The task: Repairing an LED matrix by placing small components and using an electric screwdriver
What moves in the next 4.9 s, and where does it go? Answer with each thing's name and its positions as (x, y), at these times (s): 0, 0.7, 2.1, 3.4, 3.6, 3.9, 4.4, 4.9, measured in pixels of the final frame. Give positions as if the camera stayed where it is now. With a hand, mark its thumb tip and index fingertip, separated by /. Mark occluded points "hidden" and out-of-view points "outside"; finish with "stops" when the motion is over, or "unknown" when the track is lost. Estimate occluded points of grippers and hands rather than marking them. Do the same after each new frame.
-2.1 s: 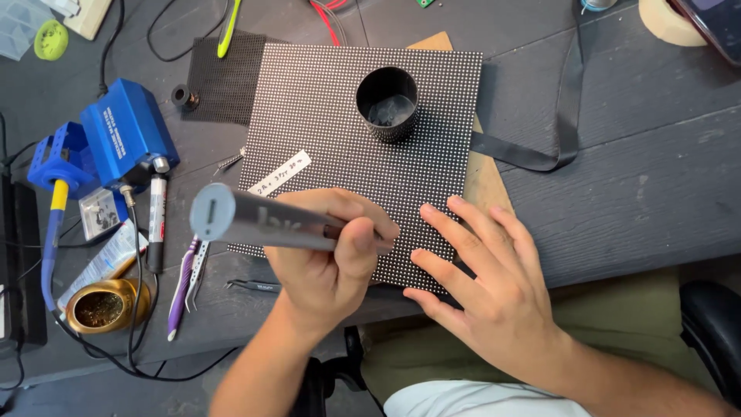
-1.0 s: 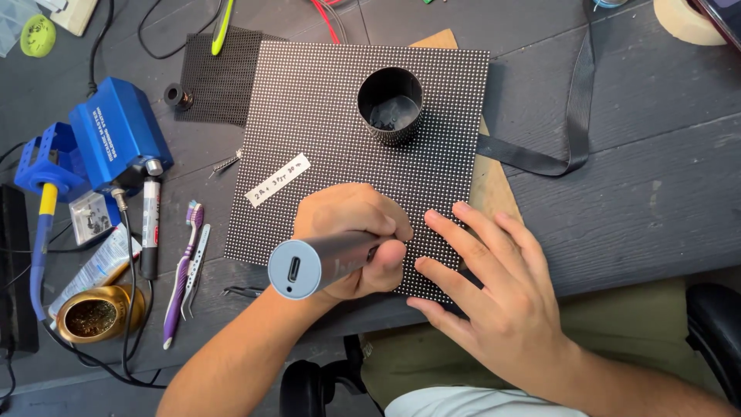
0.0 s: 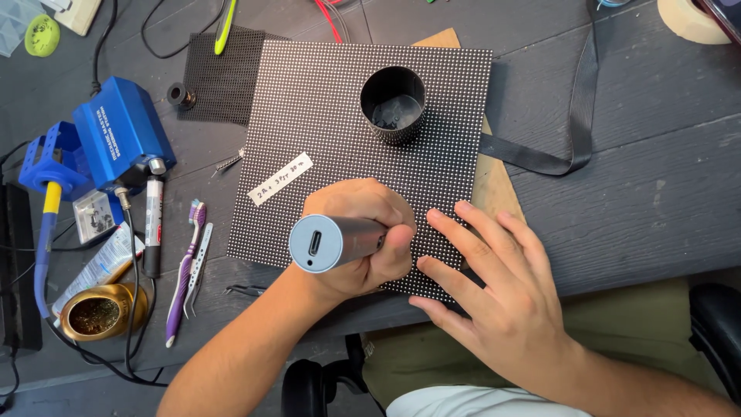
silver electric screwdriver: (353, 239) (360, 228) (366, 214) (376, 223) (371, 226) (369, 224) (375, 227) (388, 238)
left hand: (413, 229)/(397, 231) (415, 222)/(400, 229) (424, 220)/(412, 207) (431, 227)/(415, 217) (432, 228)/(420, 234) (428, 229)/(415, 215) (431, 231)/(417, 216) (444, 231)/(432, 225)

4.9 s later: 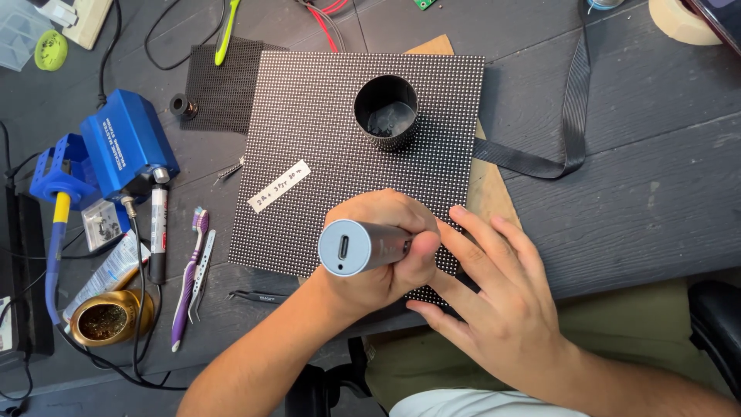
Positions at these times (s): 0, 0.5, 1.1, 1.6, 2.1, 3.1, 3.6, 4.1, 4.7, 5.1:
silver electric screwdriver: (380, 244) (391, 241) (393, 235) (391, 230) (375, 209) (280, 181) (398, 285) (414, 285) (424, 304) (432, 314)
left hand: (434, 238)/(423, 231) (442, 237)/(425, 227) (443, 230)/(426, 255) (441, 230)/(425, 225) (442, 220)/(437, 208) (326, 175)/(336, 176) (469, 288)/(448, 273) (480, 289)/(460, 277) (485, 296)/(468, 285) (489, 298)/(472, 284)
right hand: (406, 297)/(419, 265) (408, 298)/(421, 266) (410, 301)/(423, 266) (410, 303)/(419, 266) (439, 325)/(466, 283) (442, 304)/(449, 267) (448, 298)/(459, 258) (451, 292)/(463, 260) (453, 296)/(464, 257) (455, 298)/(461, 252)

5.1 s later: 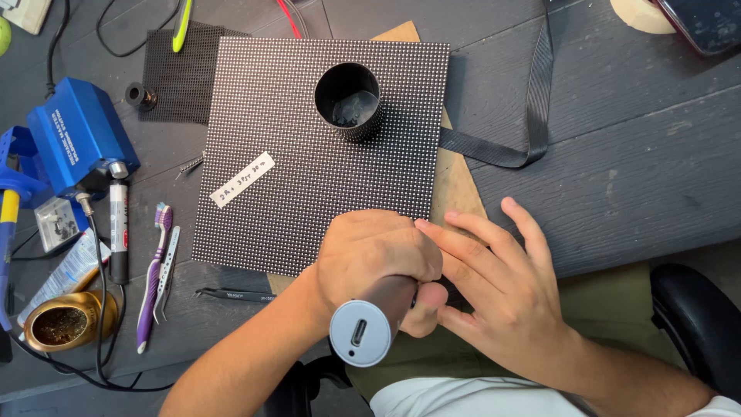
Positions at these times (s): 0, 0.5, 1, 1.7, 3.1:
silver electric screwdriver: (387, 305) (390, 301) (393, 298) (246, 226) outside
left hand: (441, 287)/(428, 274) (441, 286)/(429, 265) (446, 287)/(430, 267) (296, 215)/(302, 208) outside
right hand: (416, 287)/(422, 241) (418, 284)/(422, 242) (422, 284)/(427, 247) (402, 292)/(417, 249) (338, 307)/(342, 188)

